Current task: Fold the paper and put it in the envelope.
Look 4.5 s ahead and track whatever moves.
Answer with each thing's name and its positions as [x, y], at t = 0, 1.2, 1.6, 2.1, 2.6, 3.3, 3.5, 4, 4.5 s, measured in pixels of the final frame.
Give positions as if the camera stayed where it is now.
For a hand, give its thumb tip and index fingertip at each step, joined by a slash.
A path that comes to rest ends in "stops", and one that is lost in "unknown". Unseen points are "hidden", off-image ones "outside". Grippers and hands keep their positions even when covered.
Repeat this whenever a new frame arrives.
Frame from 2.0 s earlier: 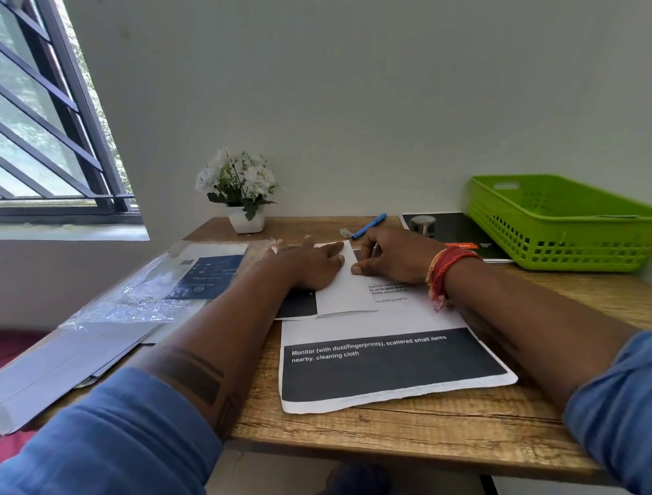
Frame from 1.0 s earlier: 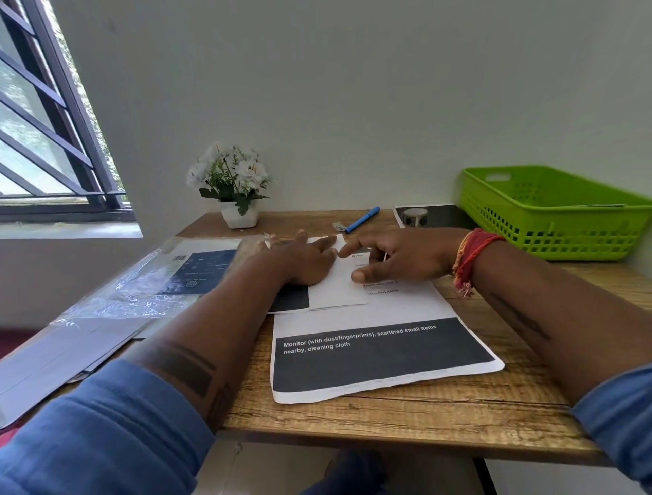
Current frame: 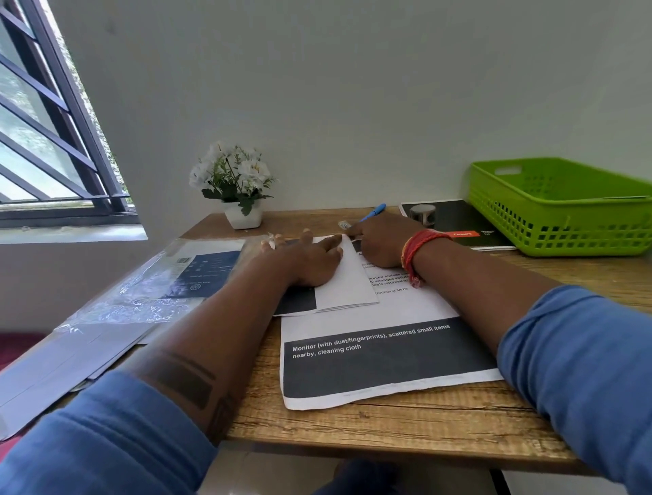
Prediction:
folded white printed paper: [342, 284] [360, 281] [369, 283] [383, 277] [382, 276] [353, 269] [356, 270] [344, 268] [341, 280]
left hand: [340, 244]/[336, 232] [352, 243]/[343, 232] [362, 245]/[352, 233] [355, 250]/[359, 232] [362, 248]/[355, 237] [347, 259]/[339, 246] [347, 251]/[329, 237] [319, 250]/[316, 254] [305, 245]/[303, 242]
right hand: [363, 243]/[348, 235] [355, 236]/[354, 221] [361, 238]/[356, 226] [382, 213]/[370, 203] [362, 233]/[378, 233] [344, 235]/[342, 236] [348, 235]/[346, 235] [346, 246]/[344, 240] [340, 269]/[334, 257]

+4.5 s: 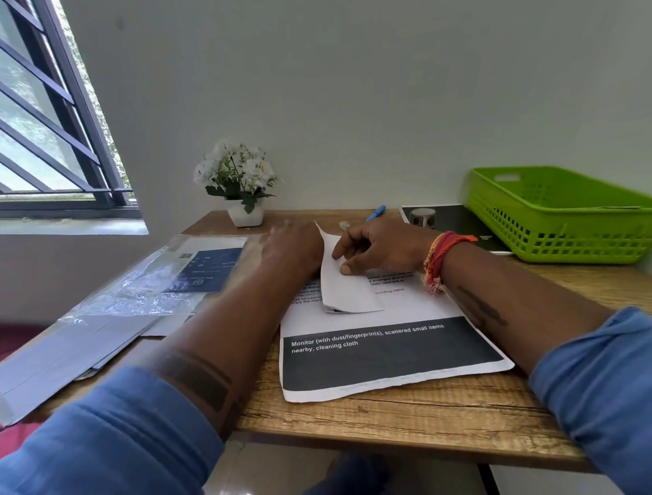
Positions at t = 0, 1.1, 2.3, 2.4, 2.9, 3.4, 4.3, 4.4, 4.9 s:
left hand: [307, 244]/[305, 241] [309, 239]/[310, 235] [311, 245]/[322, 238] [313, 244]/[322, 239] [340, 244]/[349, 240] [341, 243]/[349, 237] [339, 241]/[341, 239] [339, 241]/[340, 240] [337, 242]/[339, 243]
right hand: [341, 269]/[335, 256] [334, 251]/[317, 242] [333, 247]/[325, 245] [342, 250]/[340, 248] [345, 252]/[362, 246] [366, 276]/[381, 266] [371, 255]/[354, 257] [372, 248]/[348, 251] [365, 241]/[335, 235]

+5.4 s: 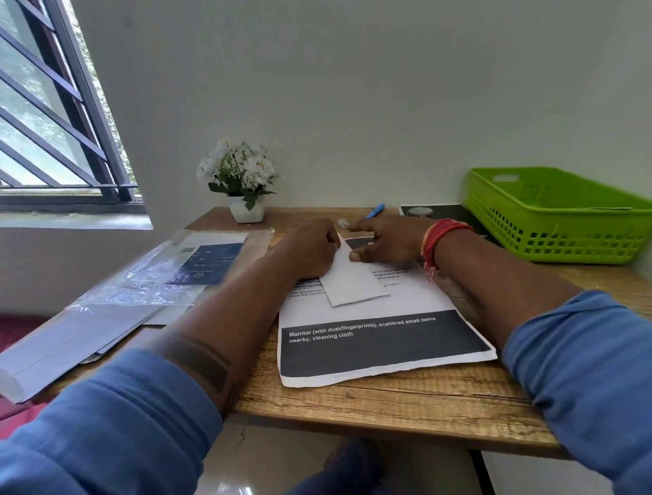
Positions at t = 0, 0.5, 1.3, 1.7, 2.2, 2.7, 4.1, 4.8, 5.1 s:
folded white printed paper: [348, 275] [350, 274] [334, 287] [322, 293] [322, 293] [322, 293] [322, 293] [354, 281] [354, 284]
white envelope: [67, 345] [67, 345] [67, 345] [67, 345] outside outside [172, 276] [232, 277] [233, 278]
left hand: [332, 238]/[336, 239] [333, 238]/[334, 240] [257, 237]/[267, 238] [27, 330]/[56, 320] outside outside [303, 281]/[287, 202] [344, 258]/[341, 250] [350, 262]/[339, 251]
right hand: [350, 255]/[347, 223] [371, 279]/[355, 227] [304, 254]/[304, 251] [45, 400]/[65, 325] outside outside [322, 238]/[317, 236] [357, 228]/[356, 240] [341, 234]/[346, 236]

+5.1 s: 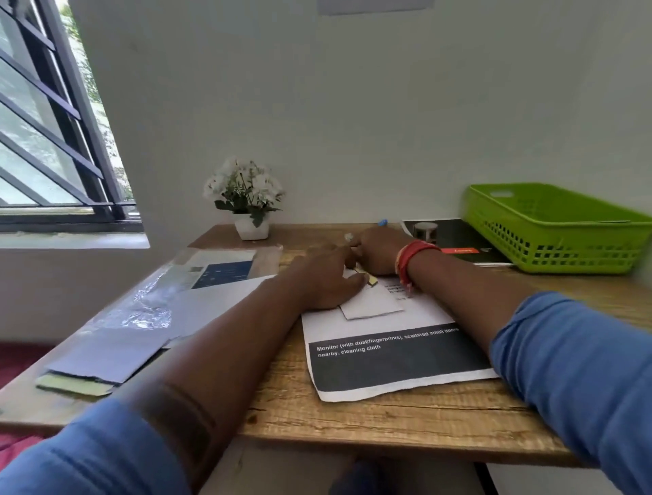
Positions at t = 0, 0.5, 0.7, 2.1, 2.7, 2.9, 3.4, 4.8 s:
folded white printed paper: [369, 300] [367, 302] [368, 302] [391, 241] [383, 234] [372, 249] [374, 251] [363, 258]
white envelope: [244, 297] [252, 296] [253, 296] [260, 289] [254, 296] [252, 297] [250, 300] [256, 291]
left hand: [365, 278]/[350, 267] [369, 276]/[355, 267] [370, 277]/[357, 268] [385, 283]/[360, 264] [388, 284]/[359, 259] [386, 282]/[358, 258] [389, 284]/[363, 224] [384, 273]/[363, 221]
right hand: [351, 250]/[355, 252] [348, 251]/[354, 249] [349, 251]/[360, 252] [393, 231]/[391, 218] [384, 230]/[393, 213] [369, 247]/[378, 237] [387, 252]/[380, 246] [365, 252]/[365, 257]

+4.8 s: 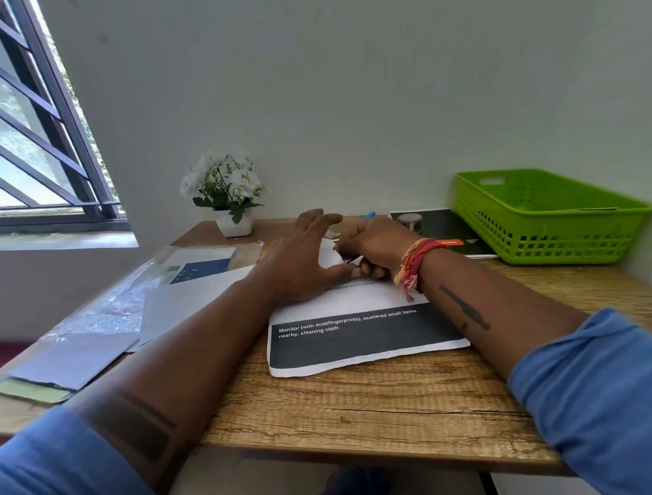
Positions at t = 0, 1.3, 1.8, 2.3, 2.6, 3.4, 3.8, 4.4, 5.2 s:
white envelope: [222, 291] [236, 287] [235, 286] [232, 286] [234, 285] [244, 280] [262, 249] [312, 190] [282, 283]
left hand: [359, 269]/[340, 215] [336, 258]/[337, 260] [329, 255]/[347, 255] [349, 261]/[342, 259] [345, 256]/[323, 255] [341, 227]/[332, 232] [347, 185]/[343, 190] [279, 181]/[277, 179] [231, 273]/[220, 261]
right hand: [342, 247]/[343, 252] [355, 250]/[355, 256] [345, 257]/[362, 261] [346, 277]/[363, 273] [345, 277]/[362, 273] [344, 250]/[361, 262] [347, 198]/[348, 208] [362, 217]/[334, 168] [305, 286]/[298, 267]

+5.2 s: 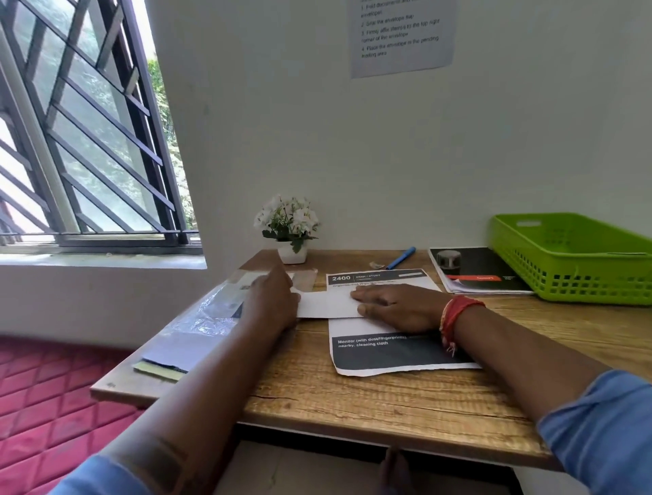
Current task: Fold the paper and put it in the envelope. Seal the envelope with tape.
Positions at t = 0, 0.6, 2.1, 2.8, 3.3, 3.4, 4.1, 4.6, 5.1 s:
white envelope: [336, 304] [361, 316] [370, 287] stops
small tape roll: [449, 259] [449, 259] [438, 246] [430, 245] [453, 249] [458, 254] hidden hidden hidden
piece of clear tape: hidden hidden hidden [421, 240] [414, 245] [420, 247] [421, 266] [422, 286] [419, 289]
left hand: [296, 293]/[287, 283] [356, 303]/[362, 284] [416, 256]/[421, 253] [413, 242]/[413, 240] [406, 242]/[406, 240] [410, 244]/[412, 243] [413, 253]/[412, 255] [414, 284]/[408, 284] [412, 284]/[409, 285]
right hand: [359, 307]/[351, 291] [364, 309]/[355, 288] [435, 256]/[437, 256] [428, 254]/[429, 247] [454, 254]/[455, 251] [460, 262]/[460, 259] [427, 265]/[427, 263] [426, 285]/[424, 281] [422, 287]/[421, 283]

